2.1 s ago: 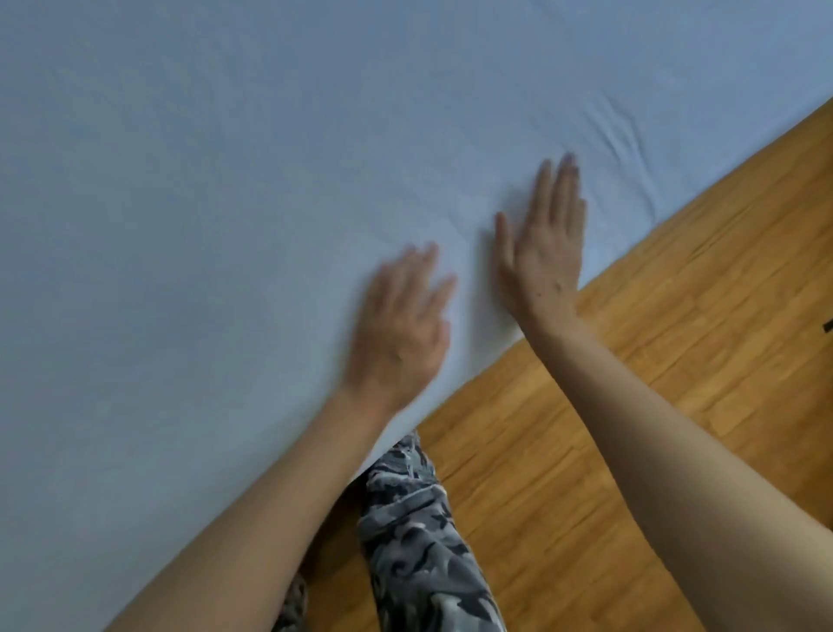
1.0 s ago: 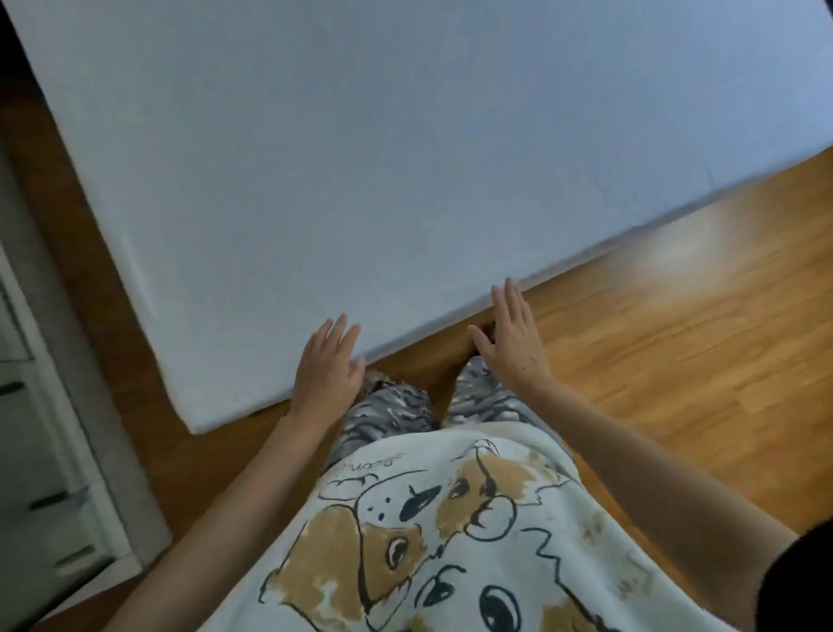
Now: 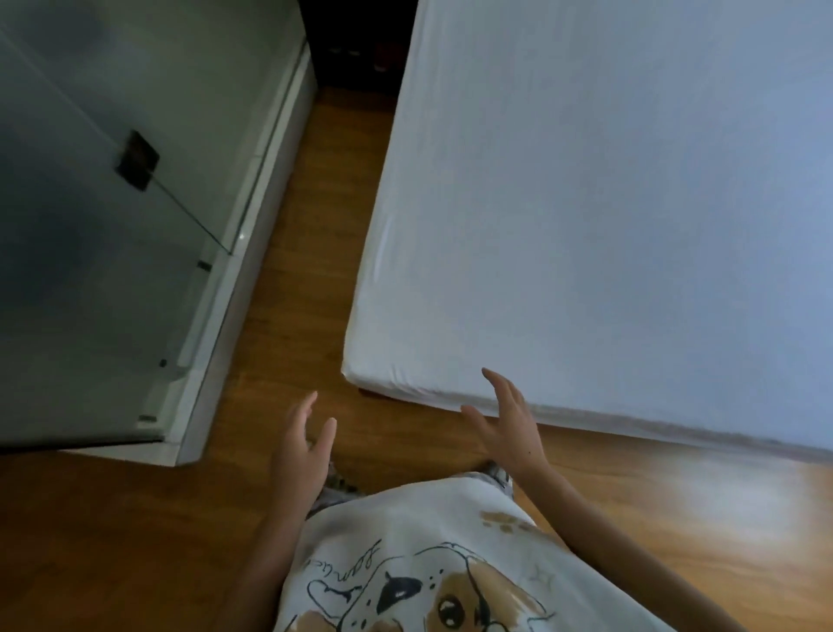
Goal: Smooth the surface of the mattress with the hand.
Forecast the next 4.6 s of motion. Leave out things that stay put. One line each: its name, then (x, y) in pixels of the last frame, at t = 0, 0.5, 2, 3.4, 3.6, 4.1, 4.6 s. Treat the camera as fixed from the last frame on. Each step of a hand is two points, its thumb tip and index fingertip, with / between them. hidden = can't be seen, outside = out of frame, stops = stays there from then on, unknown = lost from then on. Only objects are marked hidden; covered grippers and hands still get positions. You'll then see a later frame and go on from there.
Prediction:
left hand: (332, 418)/(316, 389) (197, 333)/(200, 311) (435, 4)/(449, 5) (454, 115)/(470, 117) (500, 123)/(515, 124) (432, 80)/(446, 89) (501, 55)/(515, 58)
right hand: (463, 403)/(481, 368) (295, 339)/(326, 310) (432, 55)/(447, 71) (454, 131)/(473, 127) (510, 146)/(530, 152) (425, 83)/(442, 89) (510, 70)/(527, 73)

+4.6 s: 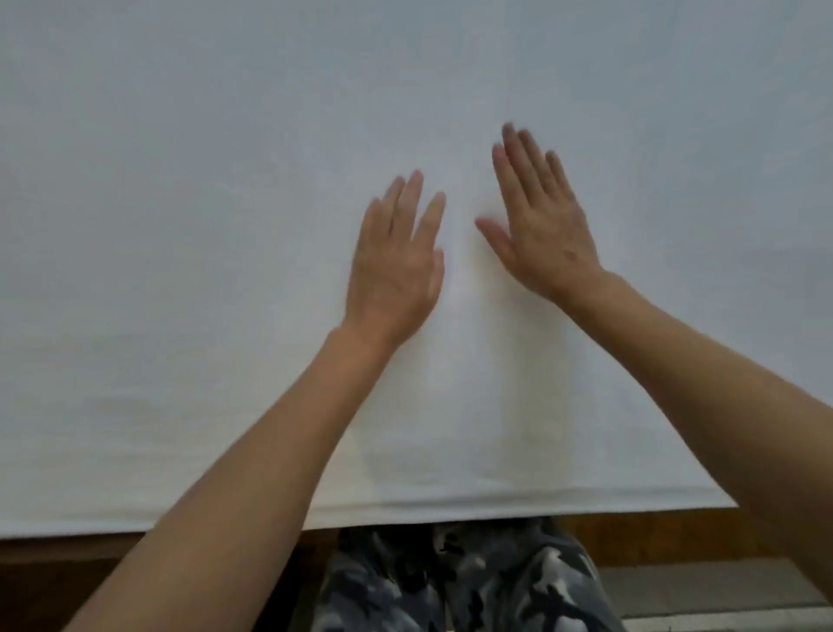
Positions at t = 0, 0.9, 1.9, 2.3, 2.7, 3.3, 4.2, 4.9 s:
left hand: (430, 247)/(426, 196) (397, 412)/(396, 371) (142, 491)/(182, 424) outside outside outside (439, 177)/(448, 117) outside
right hand: (482, 209)/(507, 143) (429, 441)/(415, 395) (223, 489)/(202, 452) (28, 152)/(29, 78) outside outside (484, 52)/(532, 16) (26, 270)/(3, 222)

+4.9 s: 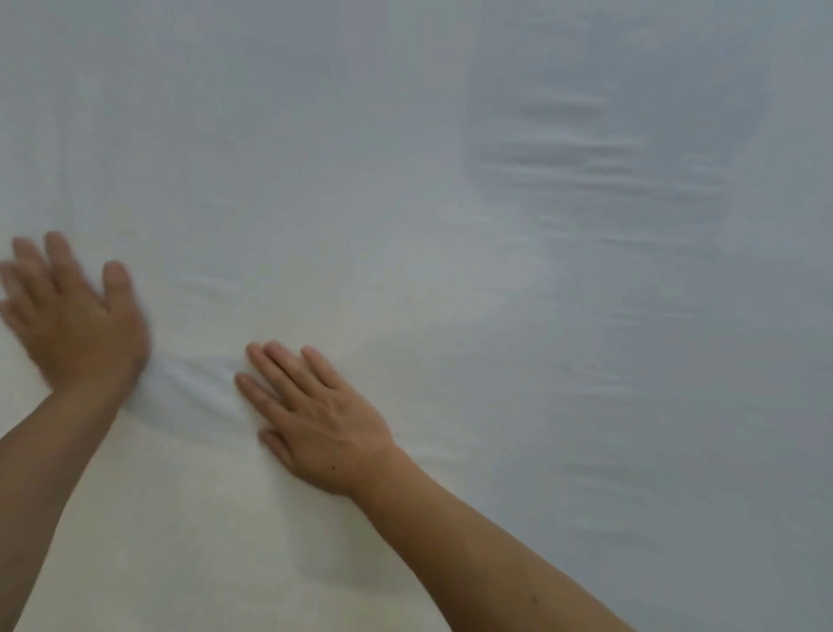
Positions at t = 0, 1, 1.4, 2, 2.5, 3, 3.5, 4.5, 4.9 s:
left hand: (110, 261)/(54, 246) (42, 280)/outside (77, 431)/(54, 415) (524, 177)/(516, 107) (442, 619)/(467, 586) outside (664, 566)/(658, 495) outside outside
right hand: (270, 424)/(251, 367) (180, 425)/(164, 364) (153, 594)/(116, 554) (548, 151)/(558, 87) (464, 522)/(475, 490) outside/(512, 620) (684, 571)/(694, 512) outside outside

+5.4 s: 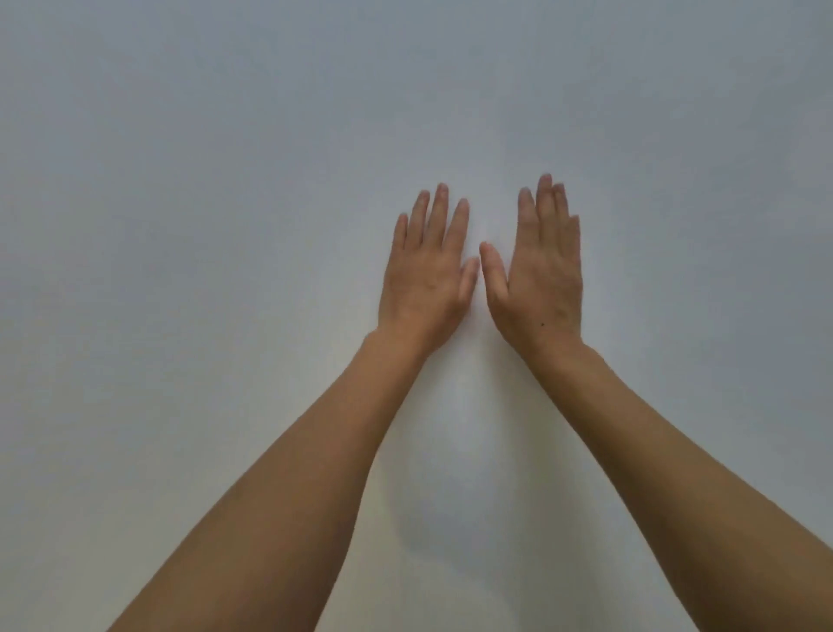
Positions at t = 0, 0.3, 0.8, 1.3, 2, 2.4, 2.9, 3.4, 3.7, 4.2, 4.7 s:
left hand: (469, 251)/(452, 196) (253, 177)/(222, 136) outside outside outside outside unknown
right hand: (494, 239)/(535, 185) (288, 226)/(308, 166) (8, 295)/(4, 239) outside outside unknown

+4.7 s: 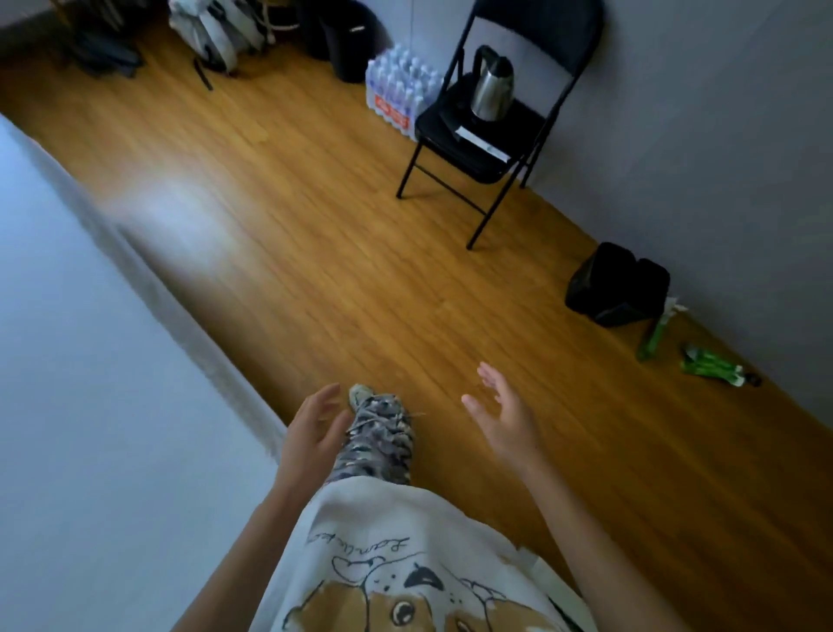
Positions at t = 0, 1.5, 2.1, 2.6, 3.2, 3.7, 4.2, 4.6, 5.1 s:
left hand: (346, 412)/(339, 386) (107, 42)/(97, 42) outside outside outside outside outside outside outside
right hand: (462, 395)/(476, 363) outside outside outside outside outside outside outside outside

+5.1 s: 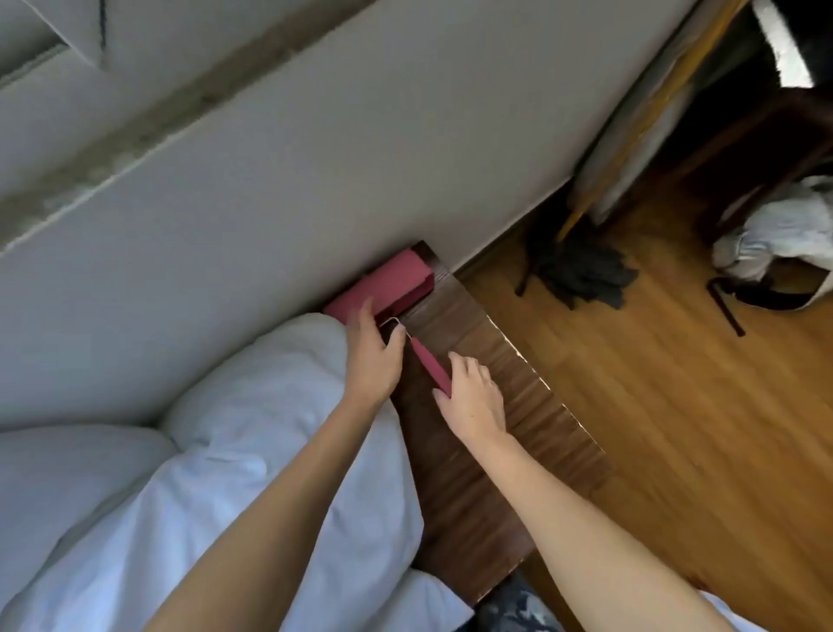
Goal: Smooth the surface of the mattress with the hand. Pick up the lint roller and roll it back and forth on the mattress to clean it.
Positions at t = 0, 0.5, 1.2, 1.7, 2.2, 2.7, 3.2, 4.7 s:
lint roller with pink handle: (404, 328) (413, 317) (455, 330) (499, 385) (611, 546) outside outside outside
pink lint roller cover: (383, 289) (395, 282) (439, 298) (398, 278) (394, 295) (394, 295) hidden hidden
left hand: (396, 327)/(368, 299) (383, 313)/(362, 288) (440, 321)/(412, 277) (394, 304)/(368, 270) (518, 470)/(505, 431) outside outside outside
right hand: (433, 388)/(452, 351) (464, 360)/(466, 350) (481, 368)/(492, 367) (534, 443)/(541, 437) outside outside outside outside

